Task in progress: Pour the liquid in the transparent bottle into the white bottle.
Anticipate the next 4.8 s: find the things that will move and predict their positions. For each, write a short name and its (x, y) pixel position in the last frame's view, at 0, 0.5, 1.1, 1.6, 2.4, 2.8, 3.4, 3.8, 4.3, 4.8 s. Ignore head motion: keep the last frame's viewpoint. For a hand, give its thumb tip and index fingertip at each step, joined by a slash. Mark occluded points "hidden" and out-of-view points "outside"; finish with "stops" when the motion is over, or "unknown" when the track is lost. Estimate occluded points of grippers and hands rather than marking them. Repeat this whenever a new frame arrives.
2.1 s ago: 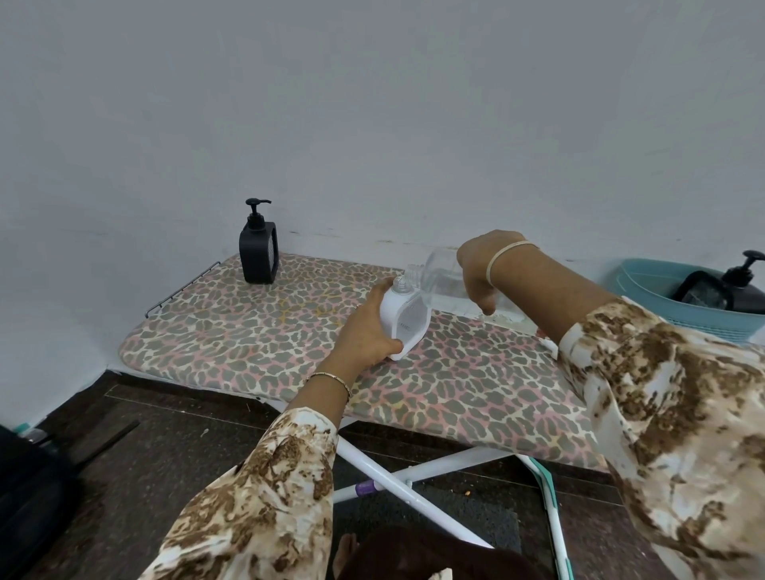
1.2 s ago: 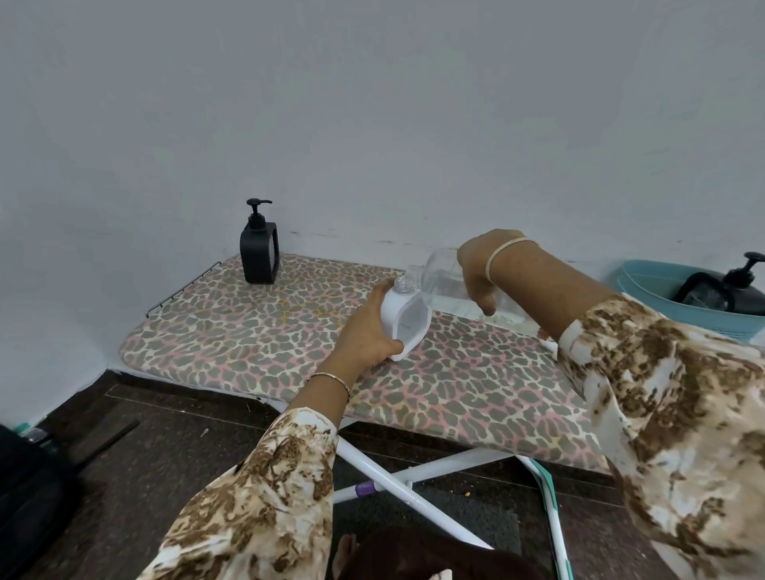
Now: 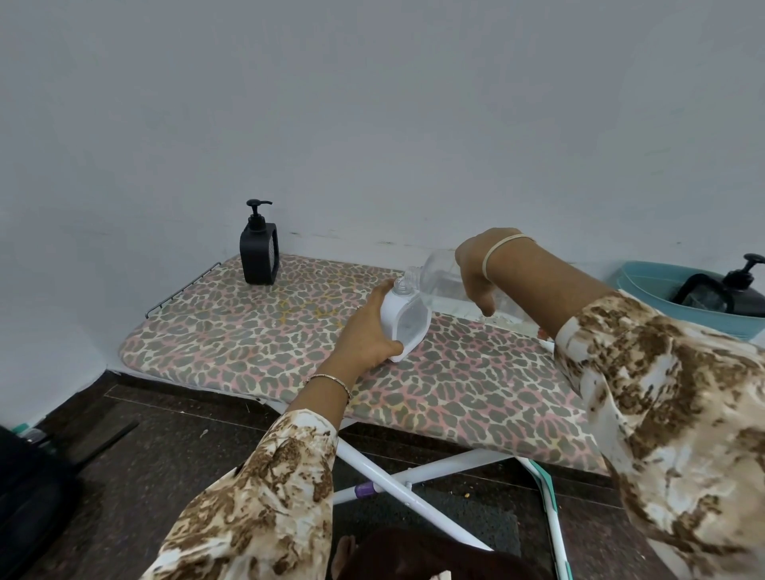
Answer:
transparent plastic bottle: (471, 291) (471, 290) (472, 291) (472, 289) (473, 290) (473, 290) (477, 296) (486, 312) (496, 293) (497, 290)
right hand: (490, 312)/(480, 280) (490, 311)/(478, 276) (489, 310)/(481, 278) (491, 312)/(481, 278) (490, 311)/(479, 274) (489, 311)/(478, 274) (488, 317)/(479, 287) (480, 332)/(482, 293) (471, 306)/(498, 284) (464, 311)/(501, 292)

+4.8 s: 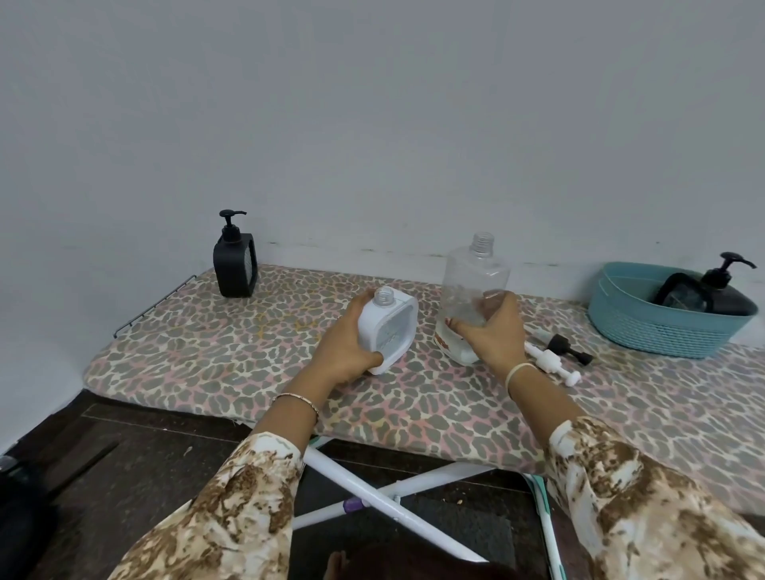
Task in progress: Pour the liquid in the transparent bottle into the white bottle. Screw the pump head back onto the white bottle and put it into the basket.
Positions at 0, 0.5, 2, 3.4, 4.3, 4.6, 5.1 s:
white pump head: (551, 364) (549, 361) (444, 238) (393, 288) stops
left hand: (383, 356)/(373, 289) (399, 350)/(383, 291) (398, 349)/(382, 291) (390, 354)/(383, 295) (398, 355)/(386, 295) (398, 354)/(385, 295) (401, 350)/(371, 317)
right hand: (445, 319)/(482, 299) (526, 366)/(560, 345) (425, 229)/(441, 234) (387, 294)/(400, 284) (379, 298)/(391, 285) (383, 295)/(386, 287) (389, 291)/(392, 283)

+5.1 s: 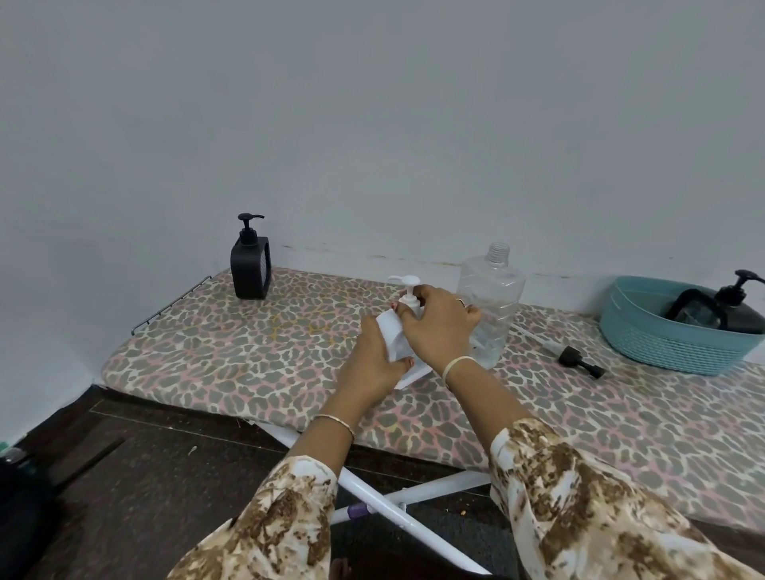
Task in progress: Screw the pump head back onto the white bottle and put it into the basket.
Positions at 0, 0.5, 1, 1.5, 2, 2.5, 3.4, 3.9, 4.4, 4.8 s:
white dispenser bottle: (400, 344) (408, 340) (409, 340) (434, 349) (549, 363) (691, 296) (679, 296) (664, 304) stops
white pump head: (409, 292) (418, 297) (420, 301) (441, 314) (574, 299) (725, 237) (691, 257) (674, 270) (678, 272) (696, 284)
left hand: (413, 357)/(385, 323) (428, 363)/(390, 340) (426, 370)/(391, 339) (438, 400)/(420, 366) (539, 397)/(520, 377) (674, 317)/(656, 290) (659, 318)/(639, 315) stops
right hand: (404, 297)/(406, 290) (417, 305)/(420, 307) (408, 317)/(425, 298) (422, 360)/(445, 347) (558, 348)/(572, 338) (693, 279)/(716, 276) (675, 287)/(702, 287) (662, 295)/(693, 284) (670, 296)/(698, 301) (674, 304)/(703, 304)

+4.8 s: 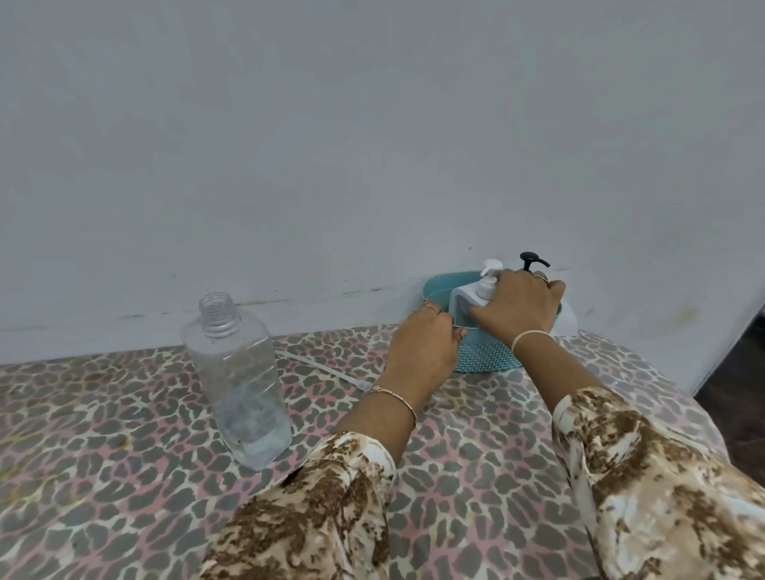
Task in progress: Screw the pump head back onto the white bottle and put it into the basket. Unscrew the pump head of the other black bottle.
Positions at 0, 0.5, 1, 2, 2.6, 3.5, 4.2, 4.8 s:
white dispenser bottle: (470, 306) (475, 305) (476, 305) (487, 304) stops
black dispenser bottle: outside outside outside outside outside outside outside (91, 504)
black pump head: outside outside outside outside outside outside outside (39, 432)
left hand: (462, 321)/(447, 322) (460, 322)/(446, 326) (449, 345)/(449, 299) (249, 507)/(259, 488) outside outside outside (51, 526)/(42, 467)
right hand: (477, 302)/(502, 295) (478, 300)/(515, 283) (478, 300)/(517, 286) (341, 407)/(344, 389) (65, 548)/(79, 506) (15, 464)/(38, 447) (52, 481)/(51, 450) (21, 480)/(104, 418)

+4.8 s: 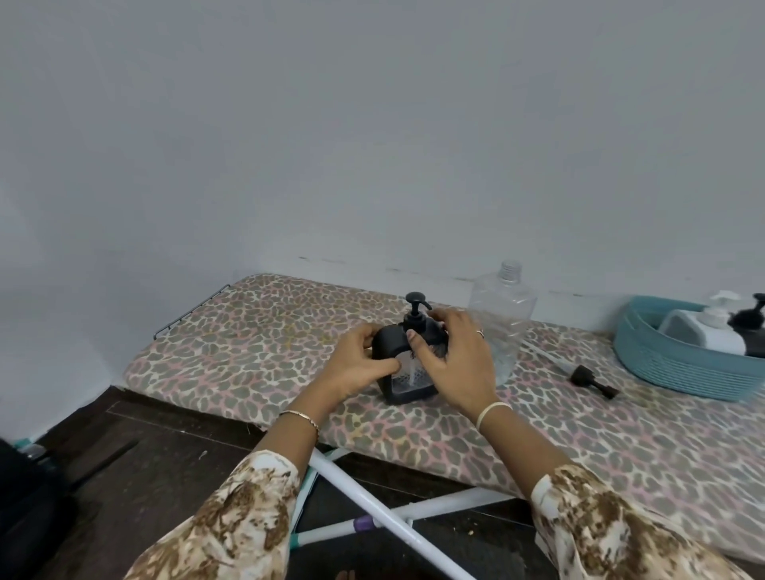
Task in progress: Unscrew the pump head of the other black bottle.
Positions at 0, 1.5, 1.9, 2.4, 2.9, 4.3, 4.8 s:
black pump head: (415, 311) (424, 317) (422, 311) (420, 319) (420, 316) (423, 317) (430, 317)
left hand: (400, 364)/(393, 334) (418, 359)/(414, 326) (418, 360)/(415, 328) (423, 360)/(417, 329) (417, 359)/(413, 328) (418, 364)/(413, 330) (429, 362)/(416, 331)
right hand: (412, 331)/(431, 317) (403, 326)/(423, 330) (383, 302)/(407, 284) (411, 263)/(401, 313) (414, 255)/(402, 309) (405, 334)/(419, 317) (407, 328)/(429, 316)

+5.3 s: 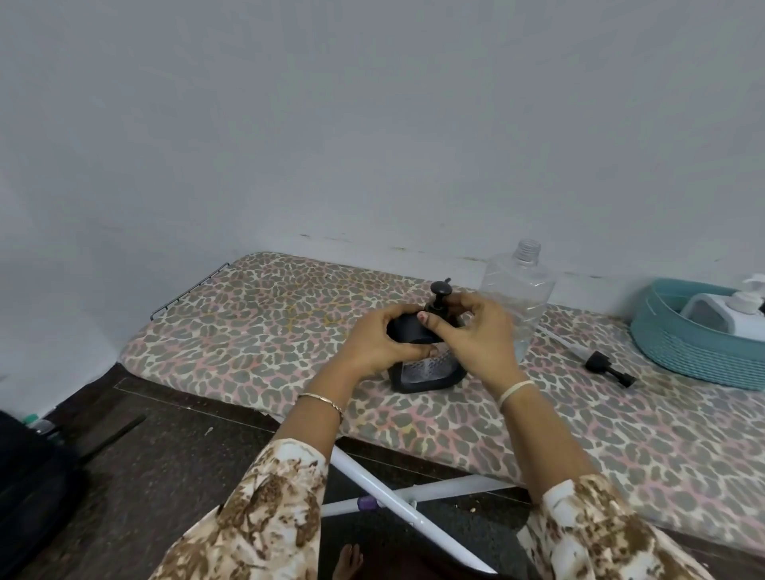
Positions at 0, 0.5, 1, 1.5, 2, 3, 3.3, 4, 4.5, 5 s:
transparent plastic bottle: (518, 295) (518, 295) (518, 295) (518, 295) (518, 295) (518, 295) (518, 295) (518, 295) (518, 295) (513, 312)
black dispenser bottle: (426, 354) (425, 352) (426, 352) (424, 353) (425, 353) (430, 351) (435, 353) (440, 355) (429, 345) (409, 331)
black pump head: (440, 299) (435, 298) (436, 301) (440, 301) (435, 302) (562, 296) (685, 341) (578, 368) (586, 370) (595, 374)
left hand: (435, 351)/(422, 311) (439, 345)/(430, 304) (433, 341)/(419, 306) (431, 342)/(420, 307) (433, 340)/(420, 306) (438, 341)/(420, 307) (446, 337)/(421, 306) (449, 340)/(423, 311) (441, 328)/(406, 307) (427, 324)/(388, 307)
right hand: (416, 311)/(433, 304) (419, 316)/(441, 300) (409, 315)/(431, 293) (408, 316)/(437, 301) (422, 320)/(430, 308) (556, 310)/(561, 287) (676, 353)/(713, 326) (571, 374)/(585, 361) (584, 346)/(579, 347) (488, 318)/(530, 306)

